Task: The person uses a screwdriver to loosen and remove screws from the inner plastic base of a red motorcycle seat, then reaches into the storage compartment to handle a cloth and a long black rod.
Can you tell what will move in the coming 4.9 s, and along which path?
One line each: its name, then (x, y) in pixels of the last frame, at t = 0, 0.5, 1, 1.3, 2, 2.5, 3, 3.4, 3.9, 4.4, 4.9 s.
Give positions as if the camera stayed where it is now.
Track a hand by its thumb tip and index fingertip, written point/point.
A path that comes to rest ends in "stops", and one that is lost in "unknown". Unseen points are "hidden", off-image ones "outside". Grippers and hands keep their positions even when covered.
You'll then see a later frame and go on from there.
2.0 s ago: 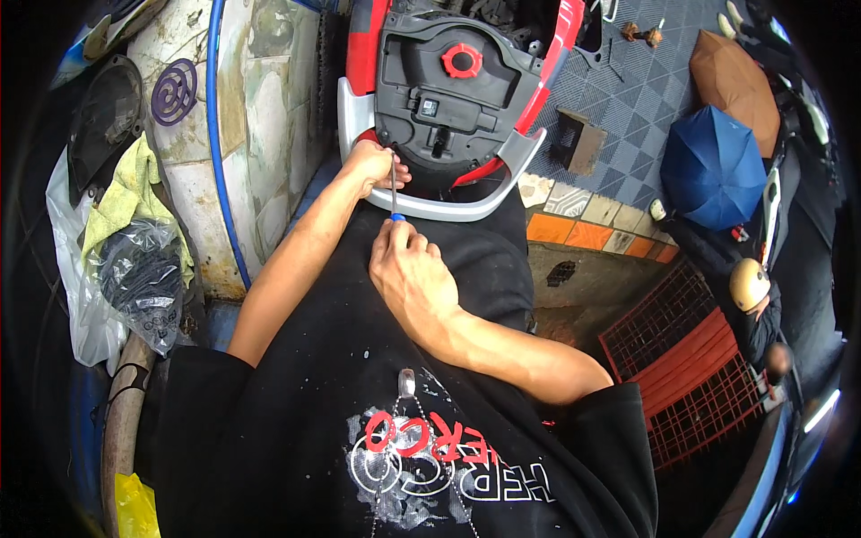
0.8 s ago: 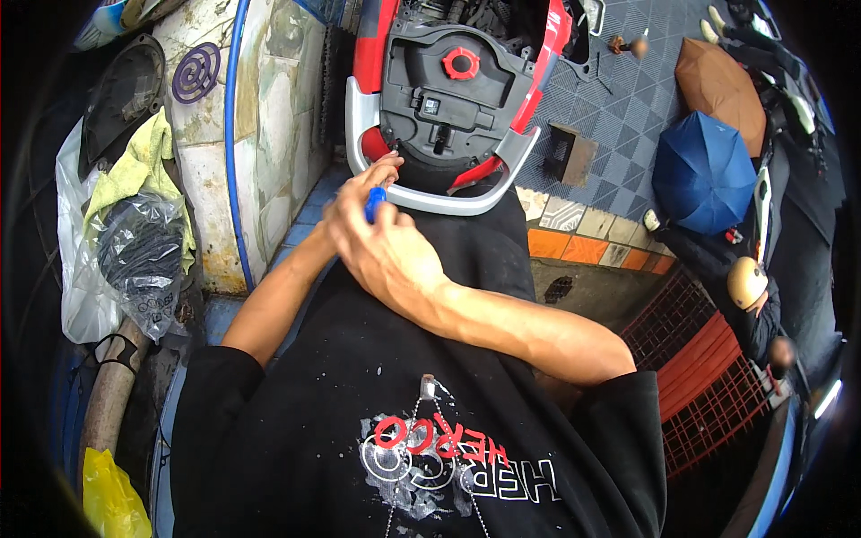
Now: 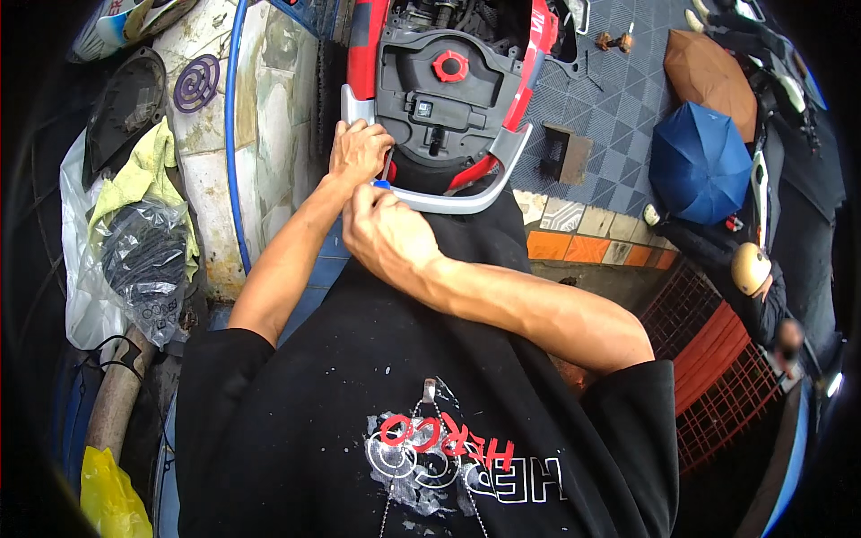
blue-handled screwdriver: (382, 183) (379, 185) (364, 240) (364, 236) (342, 231) (604, 253) (625, 256) (637, 208) (639, 167) (676, 113) (634, 107)
left hand: (385, 145)/(390, 144) (390, 157)/(392, 154) (392, 164)/(394, 157) (390, 157)/(390, 154) (386, 156)/(386, 151) (371, 157)/(368, 154) (350, 170)/(344, 167) (363, 170)/(351, 167) (564, 146)/(554, 138) (586, 69)/(575, 67) outside
right hand: (367, 223)/(371, 208) (365, 226)/(373, 206) (371, 257)/(378, 244) (347, 247)/(364, 240) (342, 247)/(346, 237) (598, 264)/(604, 253) (611, 226)/(613, 234) (627, 189)/(633, 192) (631, 165)/(635, 164) (685, 118)/(681, 116) (644, 117)/(635, 116)

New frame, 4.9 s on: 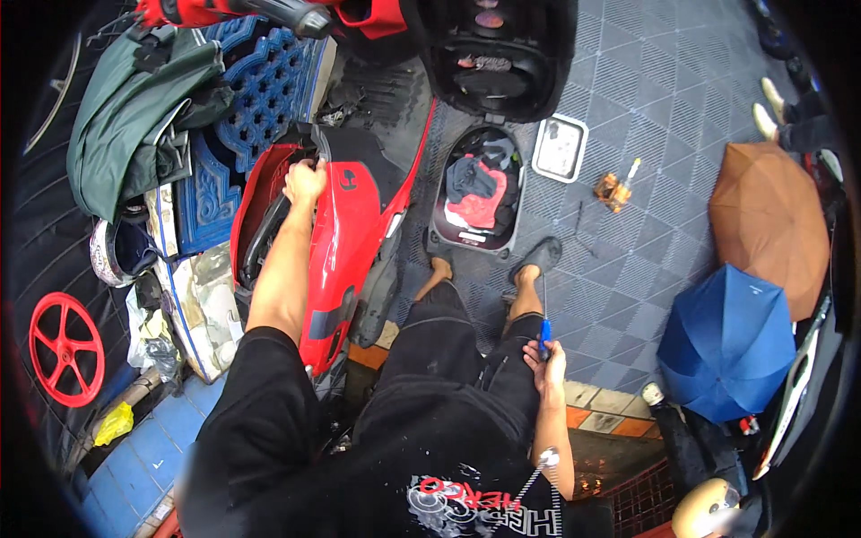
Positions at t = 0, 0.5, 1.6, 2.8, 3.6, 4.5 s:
blue-handled screwdriver: (545, 323) (529, 313) (564, 319) (564, 311) stops
left hand: (325, 162)/(315, 163) (318, 158)/(320, 159) (471, 210)/(463, 202) (461, 186)/(461, 182) (467, 173)/(464, 172) (463, 177)/(461, 175)

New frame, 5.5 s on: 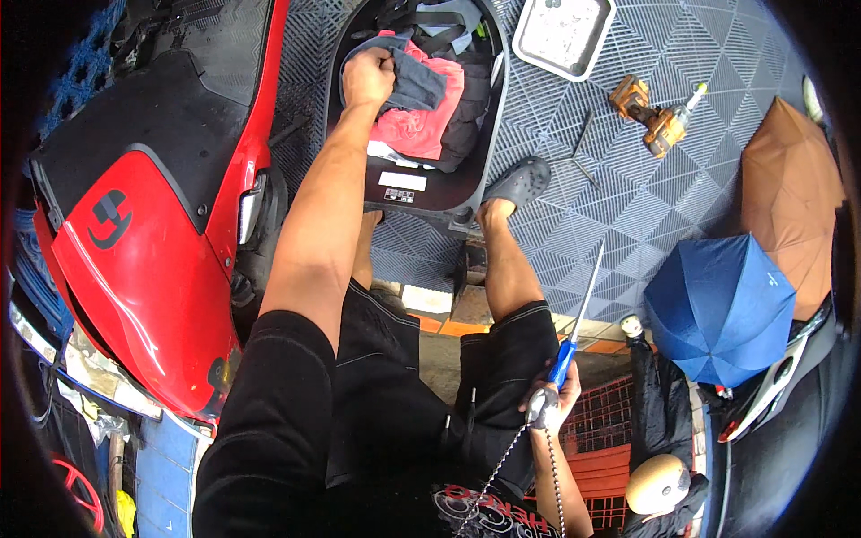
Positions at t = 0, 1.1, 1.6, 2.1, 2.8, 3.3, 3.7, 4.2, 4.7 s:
blue-handled screwdriver: (573, 336) outside outside outside (182, 498) (175, 484) stops
dark grey cloth: (408, 75) (356, 119) (356, 119) (356, 119) (356, 119) hidden hidden hidden hidden
small screw: hidden outside (206, 496) (204, 488) (212, 388) (213, 377) hidden hidden hidden
left hand: (391, 61)/(387, 57) outside (200, 489)/(199, 492) (198, 482)/(199, 484) (212, 382)/(209, 391) (215, 371)/(212, 383) (207, 407)/(208, 399) (188, 455)/(169, 439) (180, 447)/(170, 432)
right hand: (548, 376)/(550, 362) outside outside outside (205, 532)/(183, 506) (190, 519)/(178, 493) (187, 501)/(170, 485) (189, 506)/(171, 490) (170, 498)/(160, 486)

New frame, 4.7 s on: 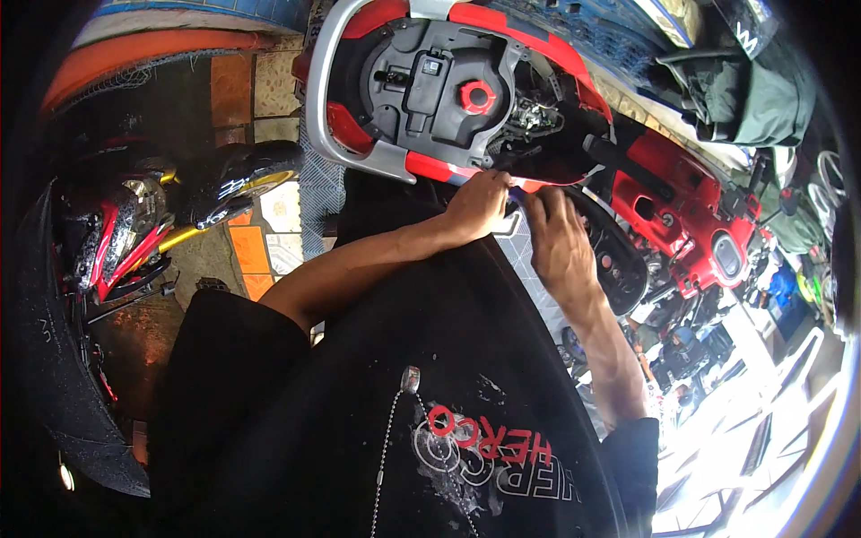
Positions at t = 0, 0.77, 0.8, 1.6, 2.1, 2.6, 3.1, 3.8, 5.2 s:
blue-handled screwdriver: (515, 195) (515, 197) (515, 197) (512, 216) (517, 225) (643, 223) (639, 237) (633, 225) (592, 202)
small screw: hidden hidden hidden hidden hidden (476, 165) (497, 167) (513, 154) (509, 136)
left hand: (506, 196)/(509, 182) (503, 206)/(508, 186) (504, 206)/(508, 187) (500, 202)/(509, 184) (480, 183)/(486, 176) (472, 152)/(494, 134) (496, 152)/(517, 140) (502, 145)/(514, 156) (498, 132)/(514, 140)
right hand: (534, 218)/(537, 196) (532, 220)/(528, 191) (533, 220)/(530, 190) (507, 238)/(524, 235) (493, 235)/(507, 229) (696, 221)/(686, 225) (691, 253)/(685, 254) (693, 242)/(684, 245) (651, 242)/(640, 224)

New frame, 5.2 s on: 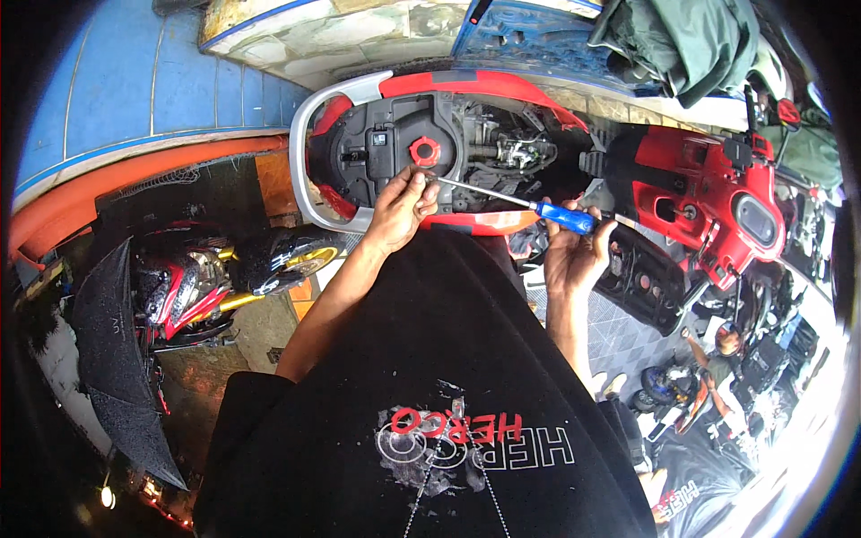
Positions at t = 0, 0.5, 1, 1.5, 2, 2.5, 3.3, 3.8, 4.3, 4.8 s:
blue-handled screwdriver: (533, 207) (539, 209) (509, 192) (486, 112) (468, 91) (452, 77) hidden hidden hidden (447, 83)
small screw: (428, 174) (428, 172) (417, 151) (458, 111) (453, 104) hidden hidden hidden hidden hidden
left hand: (417, 174)/(434, 175) (419, 175)/(432, 177) (407, 148)/(422, 152) (453, 109)/(465, 104) (453, 106)/(461, 97) (457, 102)/(463, 98) (459, 88)/(454, 84) (455, 89)/(449, 80) (446, 87)/(444, 82) (441, 88)/(449, 81)
right hand: (618, 226)/(595, 211) (620, 234)/(604, 208) (545, 214)/(553, 199) (522, 136)/(510, 117) (515, 109)/(488, 93) (492, 87)/(466, 78) (447, 74)/(451, 67) (446, 76)/(452, 65) (437, 81)/(439, 72) (464, 91)/(455, 77)

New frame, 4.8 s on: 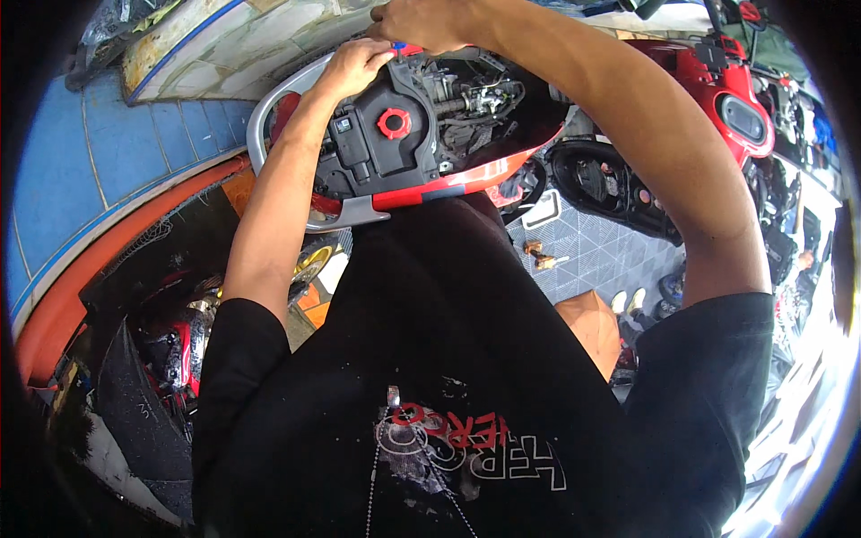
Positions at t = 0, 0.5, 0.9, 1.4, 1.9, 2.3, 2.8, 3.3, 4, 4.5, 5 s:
blue-handled screwdriver: (398, 47) hidden hidden hidden hidden hidden (493, 323) (506, 311) (515, 249) (516, 238) (518, 238)
left hand: (391, 55)/(397, 45) (399, 68)/(396, 55) (387, 65)/(374, 53) (388, 69)/(375, 54) (397, 60)/(376, 50) (393, 61)/(386, 58) (388, 56)/(377, 60) (463, 250)/(461, 246) (525, 224)/(528, 212) (495, 166)/(497, 160) (503, 165)/(504, 163)
right hand: (419, 50)/(405, 38) (408, 60)/(383, 38) (407, 60)/(380, 43) (402, 58)/(393, 43) (386, 51)/(386, 35) (427, 46)/(430, 35) (486, 344)/(481, 343) (495, 317)/(487, 318) (502, 257)/(497, 258) (502, 240)/(500, 242) (485, 251)/(489, 249)

